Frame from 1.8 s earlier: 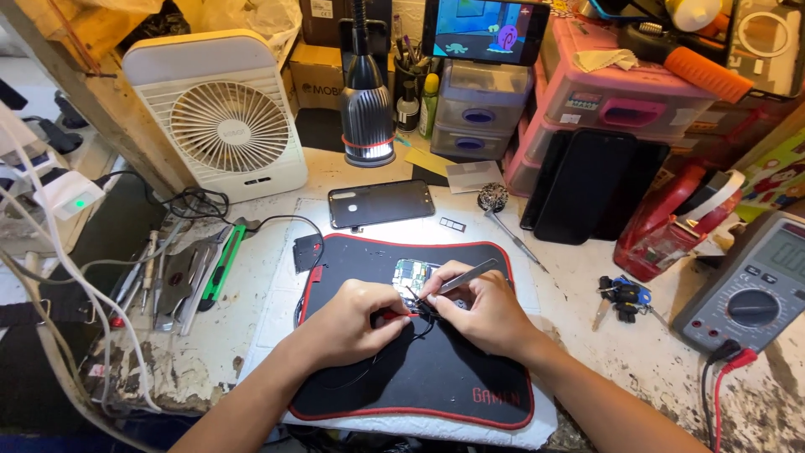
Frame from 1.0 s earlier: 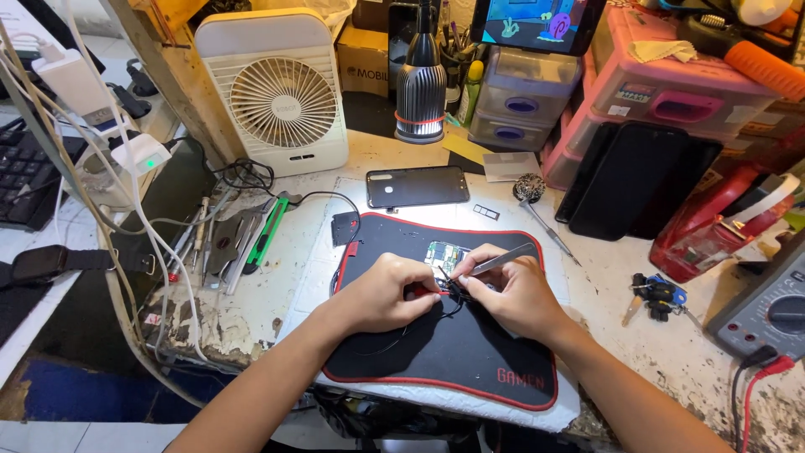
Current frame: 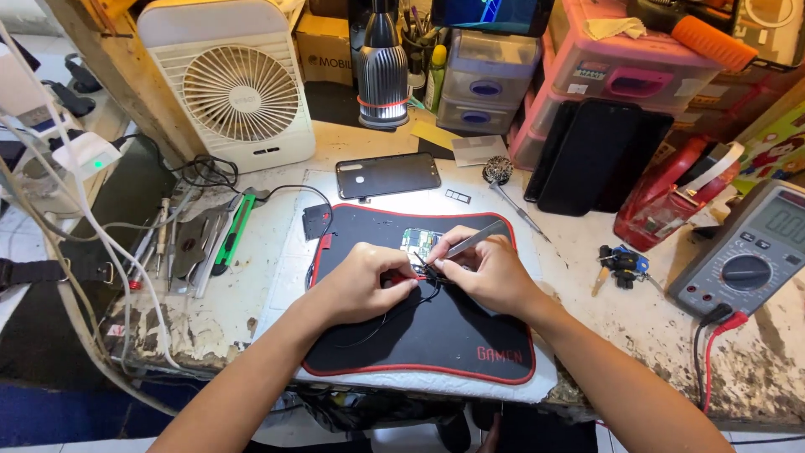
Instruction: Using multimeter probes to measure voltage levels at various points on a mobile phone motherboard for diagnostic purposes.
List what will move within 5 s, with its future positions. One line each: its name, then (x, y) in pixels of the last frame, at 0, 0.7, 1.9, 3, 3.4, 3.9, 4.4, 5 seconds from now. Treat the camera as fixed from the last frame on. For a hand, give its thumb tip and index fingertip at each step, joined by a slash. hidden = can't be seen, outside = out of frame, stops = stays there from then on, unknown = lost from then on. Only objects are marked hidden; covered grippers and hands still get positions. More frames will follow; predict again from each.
left hand: (409, 282)/(411, 286) (410, 280)/(408, 285) (398, 245)/(402, 244) (408, 287)/(412, 284) (406, 284)/(408, 279) (408, 292)/(409, 289) (412, 285)/(412, 284) (413, 284)/(412, 285)

